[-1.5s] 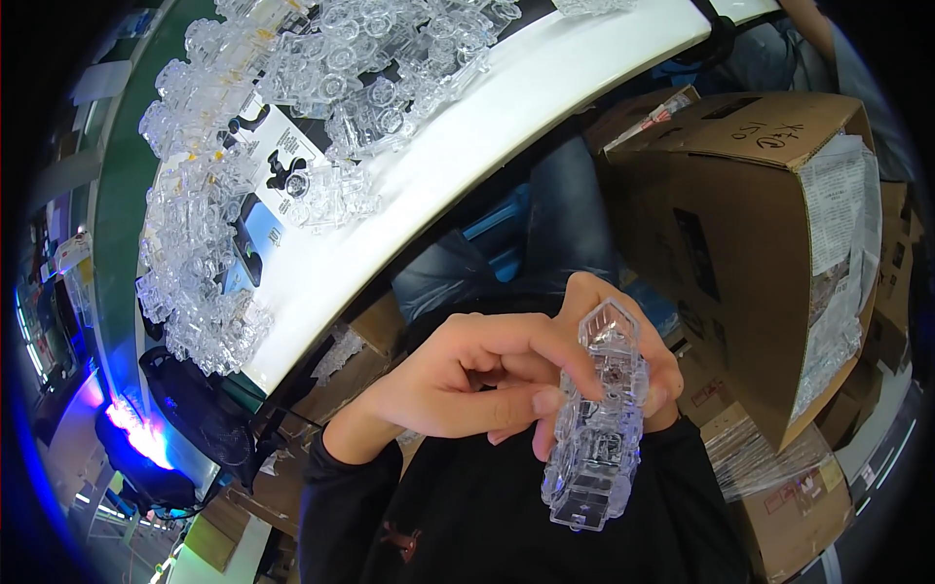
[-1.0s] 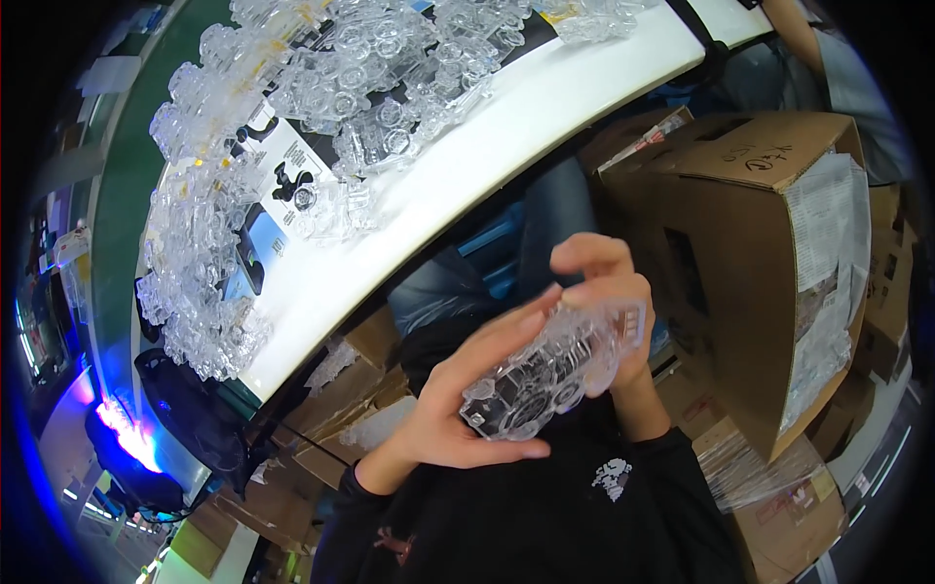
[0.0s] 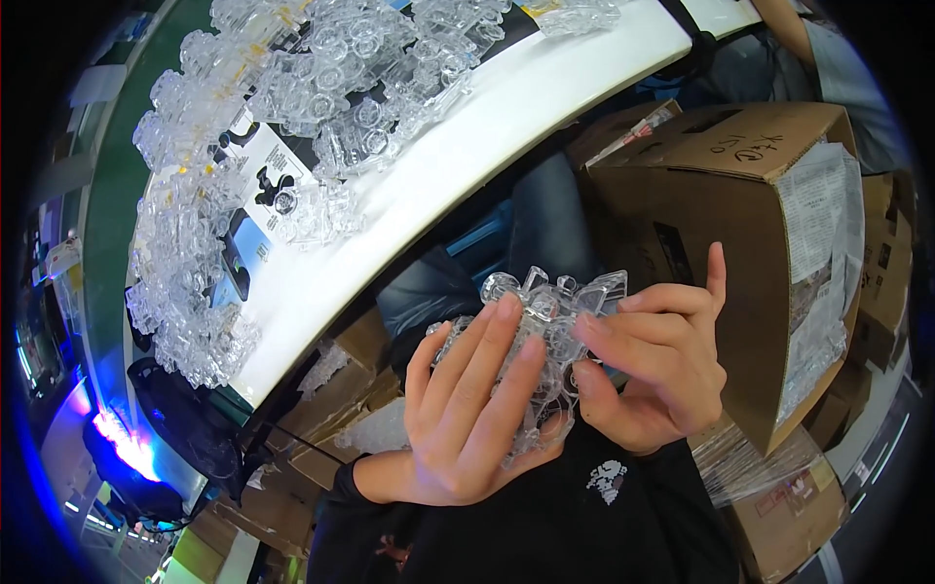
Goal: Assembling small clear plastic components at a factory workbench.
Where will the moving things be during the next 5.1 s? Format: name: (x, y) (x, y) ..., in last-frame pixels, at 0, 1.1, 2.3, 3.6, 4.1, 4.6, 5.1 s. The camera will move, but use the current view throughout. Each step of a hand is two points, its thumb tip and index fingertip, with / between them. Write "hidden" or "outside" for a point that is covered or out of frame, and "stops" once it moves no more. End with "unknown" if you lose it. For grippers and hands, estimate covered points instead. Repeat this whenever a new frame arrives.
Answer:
left hand: (554, 401)/(529, 331) (556, 405)/(525, 327) (563, 394)/(535, 328) (564, 394)/(537, 322) (567, 394)/(549, 327) unknown
right hand: (572, 362)/(580, 328) (584, 357)/(583, 328) (579, 346)/(578, 322) (588, 338)/(588, 317) unknown

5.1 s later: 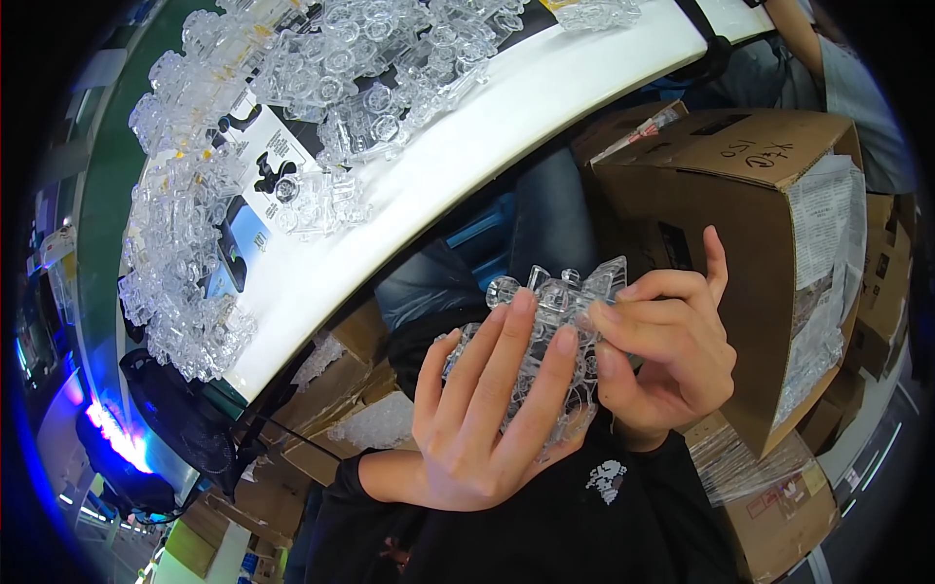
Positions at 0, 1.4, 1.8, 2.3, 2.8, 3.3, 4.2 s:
clear plastic toy train shell: (542, 347) (527, 316) (538, 333) (549, 364) (541, 357) (544, 371) (484, 363)
left hand: (576, 389)/(557, 324) (556, 365)/(536, 291) (550, 376)/(528, 297) (553, 406)/(542, 312) (544, 402)/(540, 295) (529, 413)/(542, 317) (458, 331)/(485, 321)
right hand: (600, 342)/(605, 314) (586, 301)/(588, 278) (569, 305)/(573, 283) (580, 319)/(583, 300) (611, 302)/(607, 280) (613, 330)/(606, 311) (532, 330)/(548, 316)

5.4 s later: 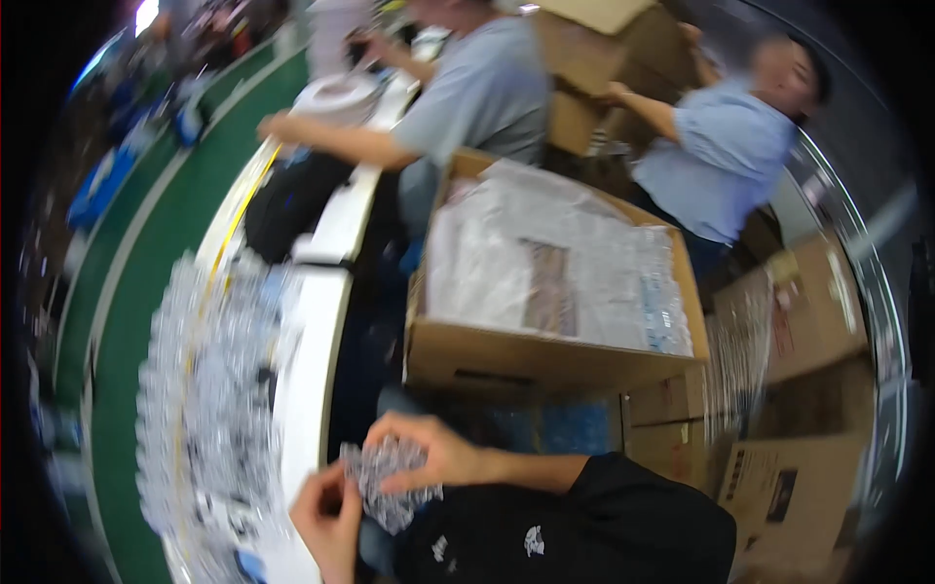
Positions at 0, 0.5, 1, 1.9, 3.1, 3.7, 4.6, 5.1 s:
clear plastic toy train shell: (389, 479) (412, 456) (400, 462) (406, 469) (402, 480) (410, 489) (397, 494) (404, 504)
left hand: (351, 484)/(344, 469) (377, 470)/(367, 434) (366, 458)/(357, 443) (372, 474)/(359, 455) (360, 495)/(363, 475) (378, 504)/(368, 481) (375, 513)/(355, 501) (375, 526)/(358, 511)
right hand: (388, 491)/(372, 449) (431, 482)/(406, 408) (413, 492)/(396, 417) (407, 489)/(395, 439) (419, 503)/(386, 438) (430, 515)/(403, 461) (411, 494)/(381, 454) (418, 509)/(385, 470)

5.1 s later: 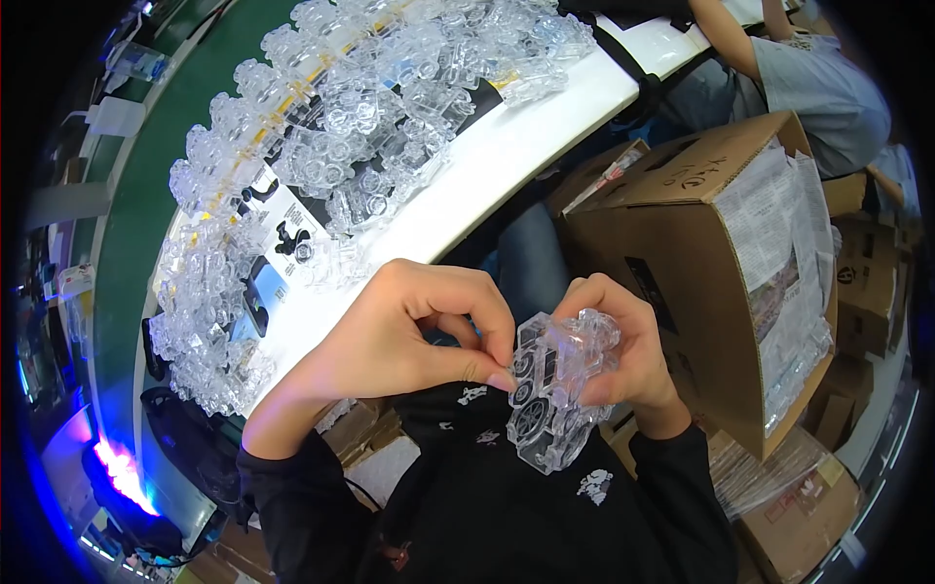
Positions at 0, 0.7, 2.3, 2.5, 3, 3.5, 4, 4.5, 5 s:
clear plastic toy train shell: (561, 385) (572, 376) (590, 319) (557, 280) (508, 305) (474, 323) (493, 324) (483, 344) (504, 330)
left hand: (499, 383)/(498, 355) (473, 329)/(449, 198) (362, 273)/(382, 250) (282, 315)/(377, 229) (450, 453)/(427, 297) (447, 489)/(375, 305) (400, 383)/(294, 269) (455, 325)/(341, 220) (466, 308)/(456, 239)
right hand: (571, 402)/(559, 322) (595, 387)/(576, 304) (625, 302)/(602, 251) (597, 261)/(547, 215) (522, 312)/(528, 240) (498, 335)/(521, 251) (505, 338)/(523, 256) (500, 376)/(521, 276) (513, 356)/(547, 269)

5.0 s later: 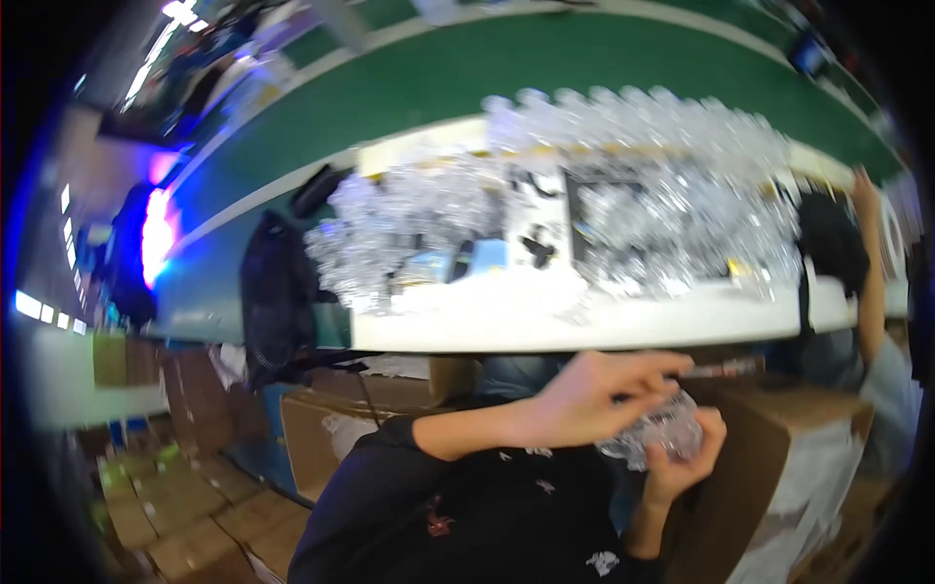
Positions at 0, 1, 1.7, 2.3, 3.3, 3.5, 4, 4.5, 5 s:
clear plastic toy train shell: (653, 429) (628, 444) (618, 433) (628, 430) (615, 448) (621, 446) (625, 452) (619, 447) (644, 436)
left hand: (649, 401)/(680, 359) (618, 420)/(614, 407) (608, 417)/(607, 407) (623, 400)/(622, 397) (620, 428)/(614, 416) (622, 431)/(620, 418) (627, 428)/(630, 419) (626, 416)/(616, 412) (625, 402)/(628, 396)
right hand: (646, 448)/(689, 411) (625, 445)/(656, 423) (616, 428)/(638, 418) (632, 421)/(646, 409) (625, 441)/(636, 430) (630, 443)/(644, 428) (628, 448)/(650, 426) (621, 444)/(641, 425) (626, 438)/(669, 419)

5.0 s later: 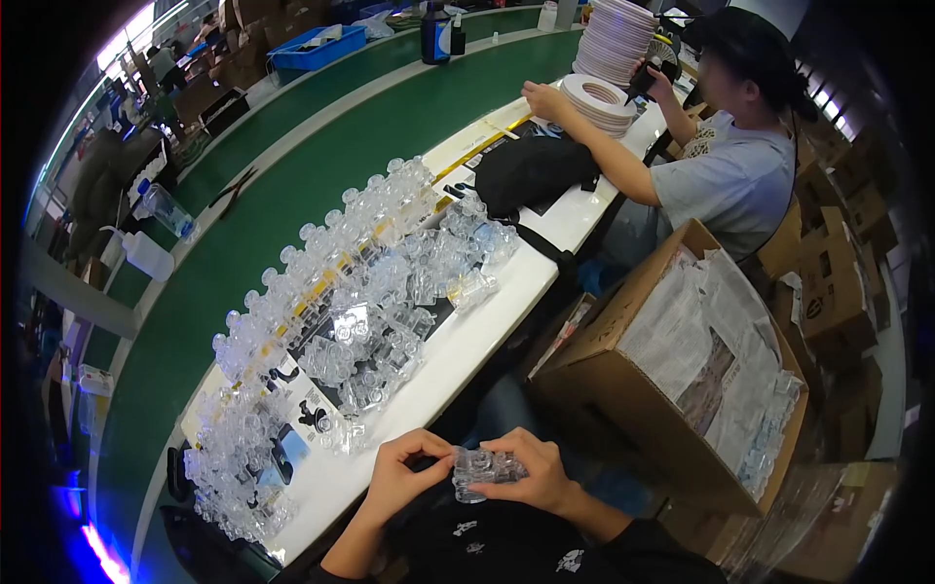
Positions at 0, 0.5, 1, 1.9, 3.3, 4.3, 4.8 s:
clear plastic toy train shell: (488, 472) (478, 473) (472, 458) (490, 465) (446, 511) (455, 525) (455, 543)
left hand: (451, 463)/(448, 458) (439, 467)/(440, 455) (443, 455)/(439, 446) (445, 464)/(441, 457) (475, 539)/(427, 478) (454, 548)/(410, 456) (453, 576)/(407, 469)
right hand: (474, 485)/(489, 446) (469, 488)/(482, 448) (471, 473)/(477, 442) (478, 494)/(500, 447) (478, 471)/(464, 463) (503, 499)/(492, 495) (508, 521)/(497, 517)

